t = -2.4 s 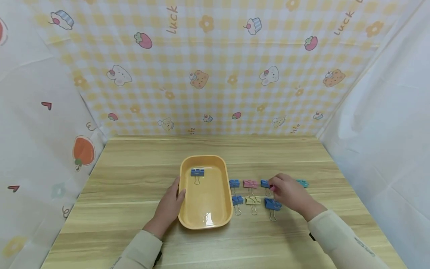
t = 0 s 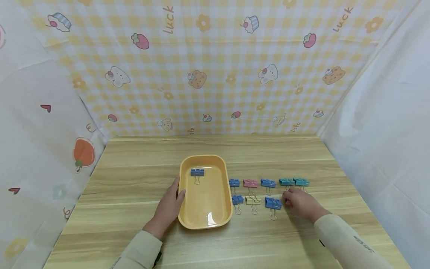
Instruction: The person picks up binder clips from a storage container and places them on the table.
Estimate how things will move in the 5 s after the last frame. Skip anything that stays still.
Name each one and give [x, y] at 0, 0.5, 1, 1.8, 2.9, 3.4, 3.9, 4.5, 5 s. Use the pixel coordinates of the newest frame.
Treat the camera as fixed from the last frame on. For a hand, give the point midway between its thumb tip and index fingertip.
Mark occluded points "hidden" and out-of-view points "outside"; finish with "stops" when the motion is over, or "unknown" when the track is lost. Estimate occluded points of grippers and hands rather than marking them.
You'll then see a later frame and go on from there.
right hand: [286, 205] [285, 205] [285, 204] [281, 199] [235, 183] [215, 178] [203, 172] [191, 170] [186, 169]

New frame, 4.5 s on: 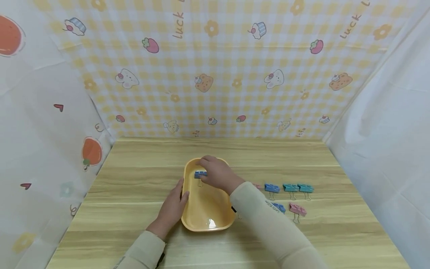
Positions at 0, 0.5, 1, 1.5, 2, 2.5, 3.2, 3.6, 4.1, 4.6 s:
blue binder clip: [200, 175] [200, 175] [198, 175] [196, 176] [196, 176] [196, 178] [197, 182] [197, 184] [195, 180] [198, 176]
right hand: [195, 171] [190, 170] [190, 173] [193, 178] [193, 181] [194, 182] [195, 185] [196, 187] [194, 183] [196, 179]

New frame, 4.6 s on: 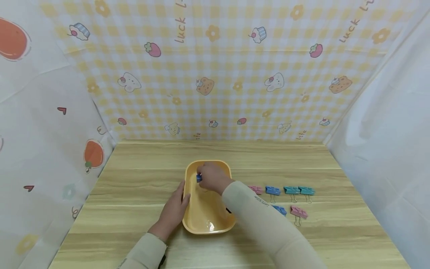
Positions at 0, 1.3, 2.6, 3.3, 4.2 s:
blue binder clip: [200, 178] [214, 170] [253, 176] [277, 176] [305, 190]
right hand: [197, 181] [209, 173] [247, 178] [272, 179] [301, 192]

